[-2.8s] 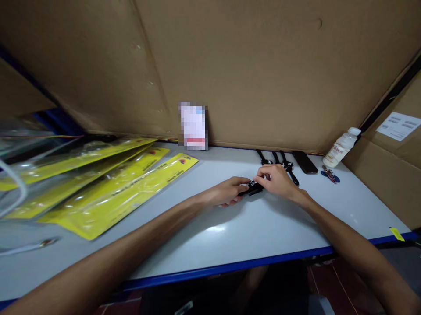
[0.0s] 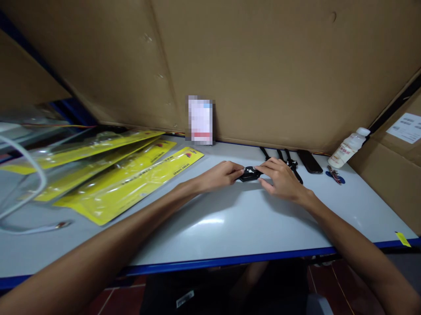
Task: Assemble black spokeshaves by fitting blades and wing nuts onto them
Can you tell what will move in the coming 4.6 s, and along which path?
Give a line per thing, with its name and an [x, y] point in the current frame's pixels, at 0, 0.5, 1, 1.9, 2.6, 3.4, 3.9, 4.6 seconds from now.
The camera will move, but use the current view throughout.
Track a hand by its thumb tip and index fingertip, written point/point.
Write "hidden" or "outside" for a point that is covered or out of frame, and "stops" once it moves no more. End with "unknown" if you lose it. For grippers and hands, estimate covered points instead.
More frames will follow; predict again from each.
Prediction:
black spokeshave: [249, 174] [251, 178] [249, 177] [251, 181] [250, 196] [252, 203] [250, 177] [248, 166]
silver wing screw: [250, 171] [253, 173] [251, 173] hidden [252, 191] [254, 196] [250, 172] hidden
left hand: [246, 173]/[236, 181] [249, 177]/[239, 185] [247, 176]/[239, 185] [247, 179]/[240, 188] [247, 193]/[234, 194] [250, 200]/[234, 200] [247, 176]/[235, 182] unknown
right hand: [259, 178]/[252, 169] [260, 174]/[256, 179] [260, 175]/[251, 172] [267, 176]/[247, 176] [255, 192]/[247, 191] [256, 204]/[252, 197] [270, 158]/[264, 156] [295, 169]/[300, 173]

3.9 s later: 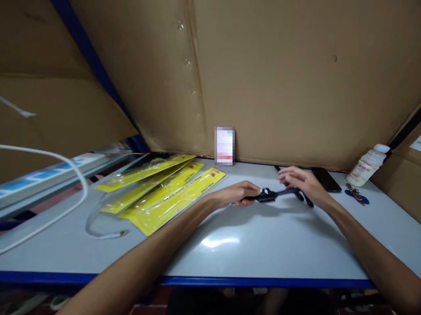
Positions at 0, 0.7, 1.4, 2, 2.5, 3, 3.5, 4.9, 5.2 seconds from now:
black spokeshave: [266, 196] [264, 184] [262, 177] [276, 199] [270, 183] [271, 185] [270, 192] [265, 192] [266, 192]
black spokeshave: [306, 182] [306, 182] [312, 175] [301, 186] stops
silver wing screw: [266, 191] hidden hidden [275, 197] [267, 182] [271, 187] hidden hidden [267, 188]
right hand: [284, 178]/[278, 175] [310, 187]/[315, 191] [312, 182]/[315, 187] [289, 195]/[295, 200] [289, 168]/[291, 177] [269, 183]/[270, 196] [270, 194]/[272, 200] [275, 195]/[263, 190] [276, 194]/[266, 189]

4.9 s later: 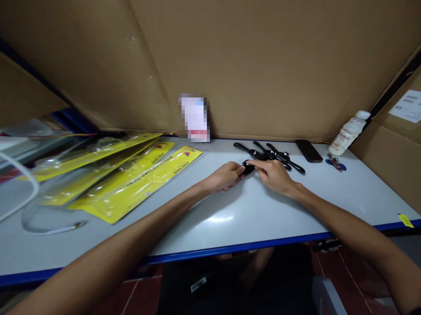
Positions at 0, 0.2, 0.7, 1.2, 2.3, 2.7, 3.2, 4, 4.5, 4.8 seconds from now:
black spokeshave: [249, 167] [249, 167] [250, 167] [249, 166] [250, 164] [248, 164] [246, 157] [222, 153] [226, 148] [224, 149]
black spokeshave: [284, 157] [284, 157] [284, 157] [284, 157] [284, 157] [284, 157] [284, 157] [286, 157] [268, 148] [262, 171]
silver wing screw: hidden [251, 163] [250, 163] [251, 165] [255, 172] [255, 180] [256, 191] stops
left hand: [245, 168]/[242, 177] [244, 167]/[243, 176] [244, 168]/[242, 177] [244, 169]/[243, 177] [247, 165]/[242, 176] [244, 164]/[239, 175] [240, 159]/[236, 172] [219, 156]/[216, 156] [234, 147]/[234, 136] [257, 173]/[249, 185]
right hand: [259, 169]/[247, 165] [260, 168]/[250, 164] [261, 168]/[247, 163] [253, 168]/[252, 165] [256, 175]/[253, 174] [255, 170]/[252, 165] [264, 160]/[260, 157] [292, 168]/[300, 170] [280, 153]/[293, 160] [272, 167]/[284, 169]

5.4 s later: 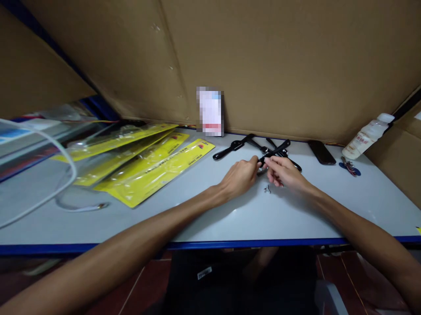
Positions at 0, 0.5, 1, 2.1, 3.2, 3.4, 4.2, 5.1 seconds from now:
black spokeshave: [268, 158] [266, 166] [263, 165] [263, 166] [263, 167] [263, 166] [265, 166] [237, 150]
left hand: [258, 166]/[256, 169] [259, 170]/[257, 177] [257, 166]/[255, 174] [258, 167]/[254, 174] [256, 166]/[254, 175] [256, 167]/[254, 175] [258, 168]/[255, 177] [234, 149]/[231, 158]
right hand: [263, 159]/[265, 169] [267, 168]/[271, 174] [268, 168]/[260, 160] [271, 166]/[261, 160] [272, 167]/[257, 163] [273, 168]/[260, 166] [271, 170]/[270, 171] [289, 154]/[291, 152]

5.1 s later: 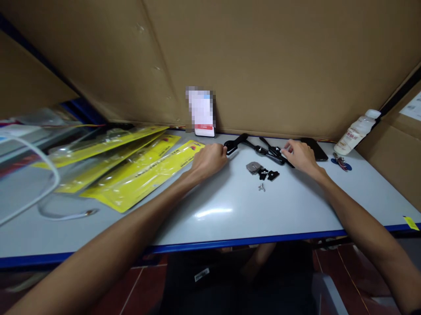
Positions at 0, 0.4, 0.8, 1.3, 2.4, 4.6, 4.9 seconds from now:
black spokeshave: [231, 150] [232, 150] [233, 150] [241, 147] stops
black spokeshave: [261, 151] [262, 150] [280, 152] [281, 151] [269, 159] [258, 159] [257, 159]
left hand: [227, 149]/[225, 158] [229, 150]/[224, 158] [228, 152]/[225, 158] [234, 156]/[235, 148] [249, 146]/[251, 153] [254, 162]/[248, 174] [254, 164]/[248, 177]
right hand: [283, 152]/[285, 149] [273, 158]/[272, 154] [290, 160]/[290, 153] [292, 161]/[299, 161] [282, 158]/[287, 159] [264, 163]/[257, 158] [266, 167]/[256, 164]

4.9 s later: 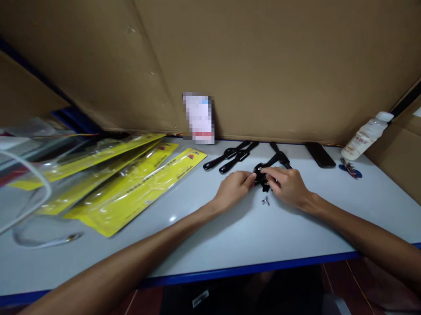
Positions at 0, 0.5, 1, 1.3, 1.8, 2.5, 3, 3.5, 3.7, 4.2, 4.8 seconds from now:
black spokeshave: [261, 172] [259, 173] [260, 175] [260, 173] [259, 174] [261, 175] [261, 174] [260, 174] [261, 177] [260, 181] [257, 176]
left hand: [257, 175]/[250, 189] [255, 177]/[245, 192] [254, 178]/[244, 192] [253, 178]/[244, 192] [254, 178]/[245, 191] [253, 179]/[246, 193] [253, 179]/[245, 193] [252, 179]/[245, 193] [252, 182]/[247, 196] [250, 186]/[246, 199] [247, 180]/[241, 194]
right hand: [270, 177]/[259, 174] [273, 181]/[261, 169] [273, 181]/[262, 172] [273, 181]/[263, 174] [273, 181]/[262, 171] [274, 182]/[258, 177] [275, 183]/[260, 179] [274, 182]/[259, 177] [272, 184]/[258, 179] [270, 184]/[261, 187] [269, 185]/[265, 191]

